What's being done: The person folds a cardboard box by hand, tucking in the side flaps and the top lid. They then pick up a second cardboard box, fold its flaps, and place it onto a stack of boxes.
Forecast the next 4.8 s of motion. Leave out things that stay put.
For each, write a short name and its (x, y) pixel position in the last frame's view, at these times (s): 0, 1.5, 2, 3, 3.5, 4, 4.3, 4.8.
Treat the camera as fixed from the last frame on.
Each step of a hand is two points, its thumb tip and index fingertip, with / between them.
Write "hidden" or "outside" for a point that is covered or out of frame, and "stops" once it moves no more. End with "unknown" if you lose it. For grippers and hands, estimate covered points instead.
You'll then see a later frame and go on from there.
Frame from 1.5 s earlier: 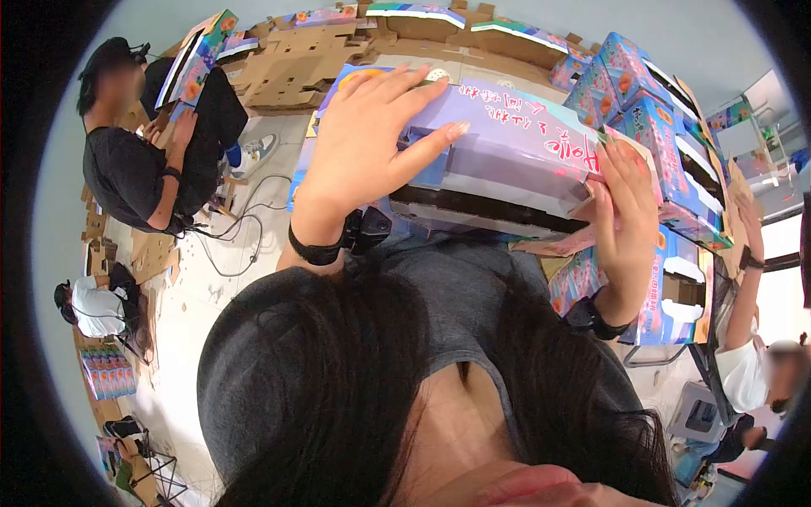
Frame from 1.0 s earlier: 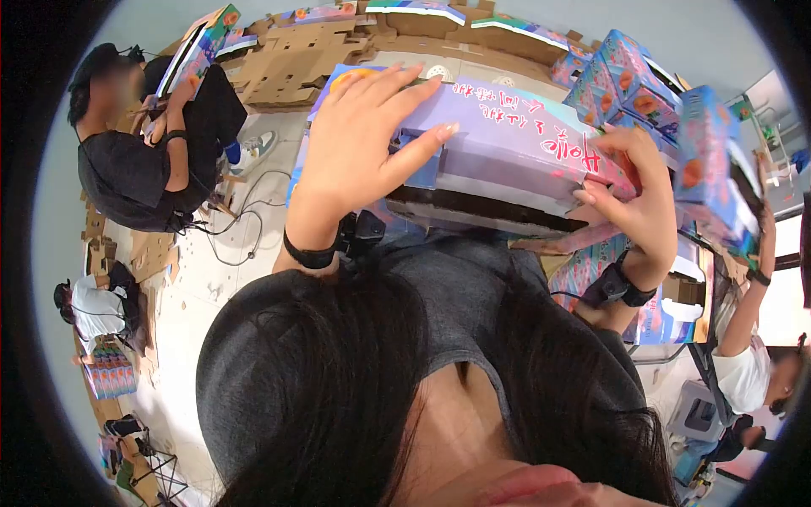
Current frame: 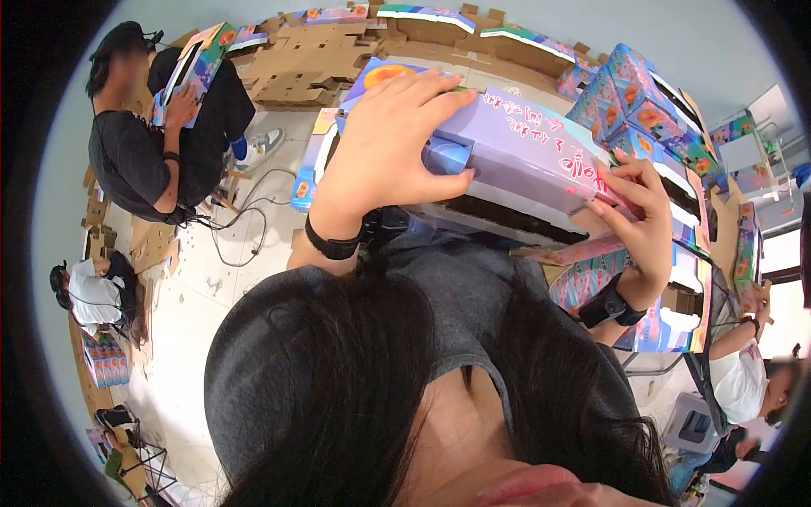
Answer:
colorful peach-print cardboard box: (492, 165) (492, 169) (494, 165) (499, 147) (503, 128) (501, 139) (480, 154) (476, 157)
left hand: (459, 166)/(472, 92) (436, 141)/(464, 108) (455, 103)/(464, 87) (371, 152)/(368, 128) (403, 137)/(396, 137) (413, 116)/(417, 126) (390, 150)/(389, 147) (446, 200)/(460, 138)
right hand: (592, 209)/(600, 166) (591, 215)/(600, 172) (592, 198)/(599, 159) (592, 159)/(609, 133) (543, 143)/(585, 102) (525, 192)/(542, 147) (529, 213)/(531, 166) (510, 215)/(521, 171)

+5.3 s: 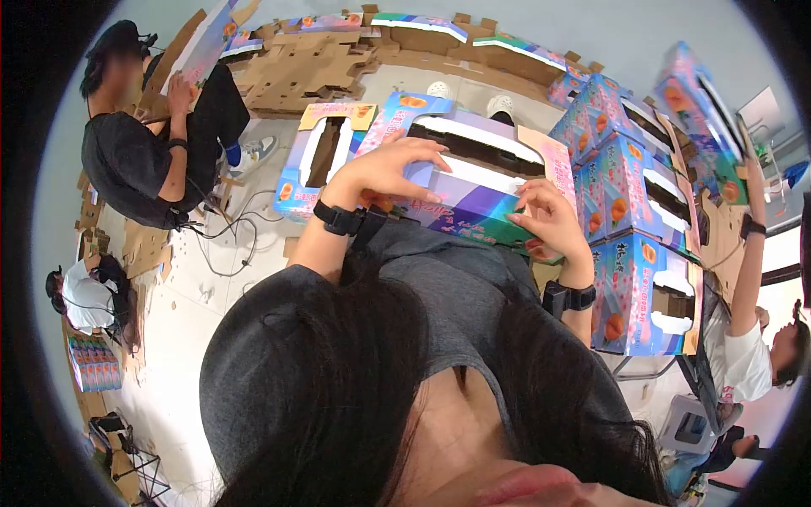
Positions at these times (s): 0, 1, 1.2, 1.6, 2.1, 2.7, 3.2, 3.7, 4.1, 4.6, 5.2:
left hand: (428, 203)/(442, 172) (423, 206)/(427, 183) (425, 207)/(429, 184) (422, 204)/(426, 181) (424, 202)/(429, 181) (428, 203)/(430, 181) (427, 201)/(428, 180) (432, 201)/(446, 157) (438, 175)/(444, 141) (440, 175)/(455, 155) (442, 208)/(458, 165)
right hand: (512, 220)/(520, 207) (507, 228)/(523, 213) (498, 230)/(524, 221) (499, 225)/(525, 215) (504, 208)/(524, 213) (497, 213)/(522, 212) (505, 192)/(515, 180) (512, 188)/(520, 176) (515, 187)/(517, 176) (515, 187)/(517, 176) (502, 215)/(524, 183)

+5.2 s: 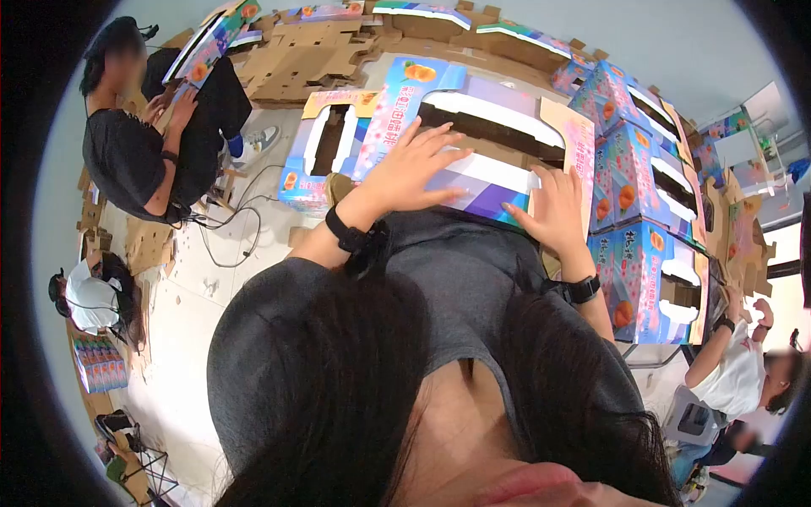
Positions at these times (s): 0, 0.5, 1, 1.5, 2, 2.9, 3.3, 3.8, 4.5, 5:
left hand: (454, 194)/(471, 150) (444, 160)/(465, 140) (445, 164)/(448, 158) (443, 165)/(439, 152) (444, 115)/(437, 121) (451, 158)/(419, 145) (444, 180)/(408, 173) (443, 170)/(409, 173) (431, 147)/(412, 155) (424, 143)/(409, 143)
right hand: (514, 201)/(536, 169) (528, 187)/(530, 163) (528, 189)/(531, 164) (528, 190)/(531, 164) (524, 190)/(530, 166) (524, 192)/(530, 167) stops

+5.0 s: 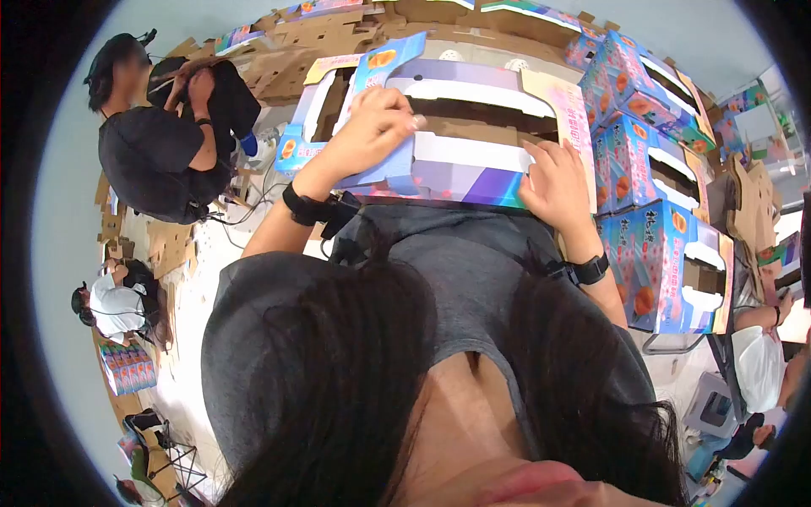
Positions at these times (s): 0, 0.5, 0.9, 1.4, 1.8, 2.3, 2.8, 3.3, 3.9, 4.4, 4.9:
colorful peach-print cardboard box: (466, 127) (473, 126) (473, 129) (474, 126) (473, 127) (475, 129) (475, 129) (475, 144) (500, 116) (512, 129) (509, 139)
left hand: (416, 128)/(403, 130) (423, 191)/(439, 133) (419, 207)/(438, 131) (427, 196)/(452, 134) (427, 179)/(445, 152) (434, 217)/(463, 149) (441, 222)/(463, 145) (398, 136)/(344, 39) (384, 125)/(353, 39) (417, 200)/(382, 77) (424, 216)/(385, 91)

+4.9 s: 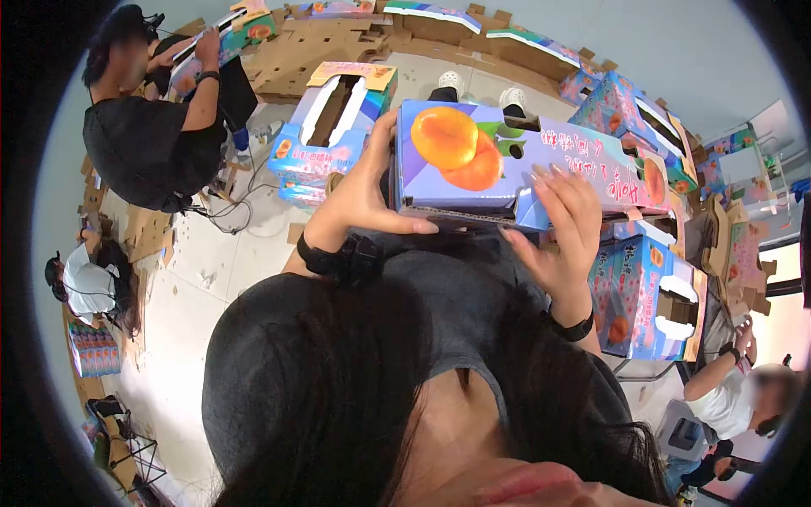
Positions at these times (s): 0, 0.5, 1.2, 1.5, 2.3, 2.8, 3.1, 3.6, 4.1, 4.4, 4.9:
colorful peach-print cardboard box: (520, 171) (521, 172) (523, 175) (526, 179) (536, 226) (541, 217) (537, 206) (543, 204) (544, 202) (544, 194) (543, 192)
left hand: (429, 234)/(406, 108) (430, 232)/(407, 107) (425, 236)/(407, 110) (428, 242)/(411, 115) (422, 269)/(453, 162) (427, 263)/(454, 138) (434, 257)/(450, 132) (438, 256)/(455, 132) (441, 253)/(453, 124) (441, 245)/(437, 104) (475, 247)/(426, 89)
right hand: (503, 228)/(534, 184) (504, 233)/(531, 192) (508, 243)/(572, 165) (511, 243)/(562, 178) (525, 291)/(574, 156) (515, 276)/(575, 150) (509, 257)/(559, 147) (516, 268)/(565, 138) (521, 264)/(567, 132) (536, 263)/(574, 124) (529, 254)/(571, 135)

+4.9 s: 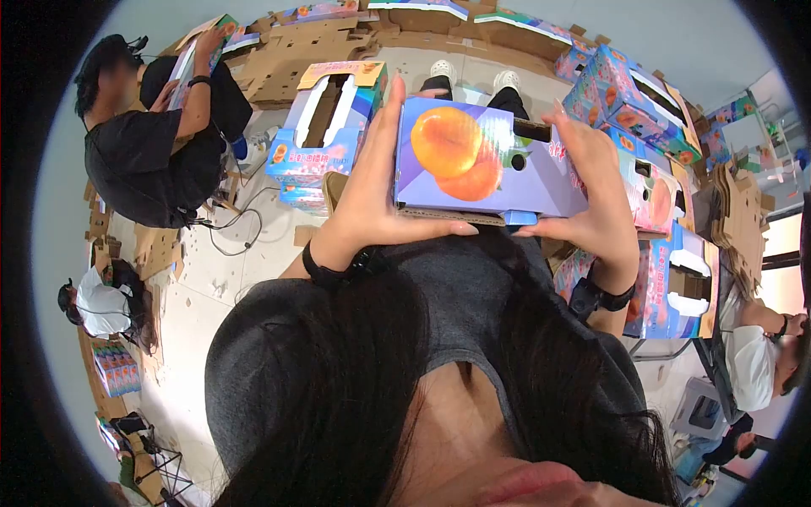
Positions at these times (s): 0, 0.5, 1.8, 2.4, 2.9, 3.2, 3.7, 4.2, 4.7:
colorful peach-print cardboard box: (530, 170) (525, 163) (530, 165) (531, 166) (530, 163) (531, 165) (541, 158) (534, 139) (533, 144)
left hand: (464, 233)/(398, 78) (453, 208)/(400, 70) (461, 228)/(407, 77) (453, 228)/(403, 72) (438, 214)/(415, 93) (438, 217)/(415, 96) (455, 209)/(432, 95) (457, 189)/(423, 88) (452, 195)/(426, 90)
right hand: (523, 236)/(553, 107) (518, 211)/(539, 108) (509, 229)/(531, 112) (511, 225)/(527, 115) (507, 212)/(549, 96) (497, 230)/(543, 96) (505, 215)/(557, 91) (503, 186)/(536, 67) (504, 197)/(537, 71)

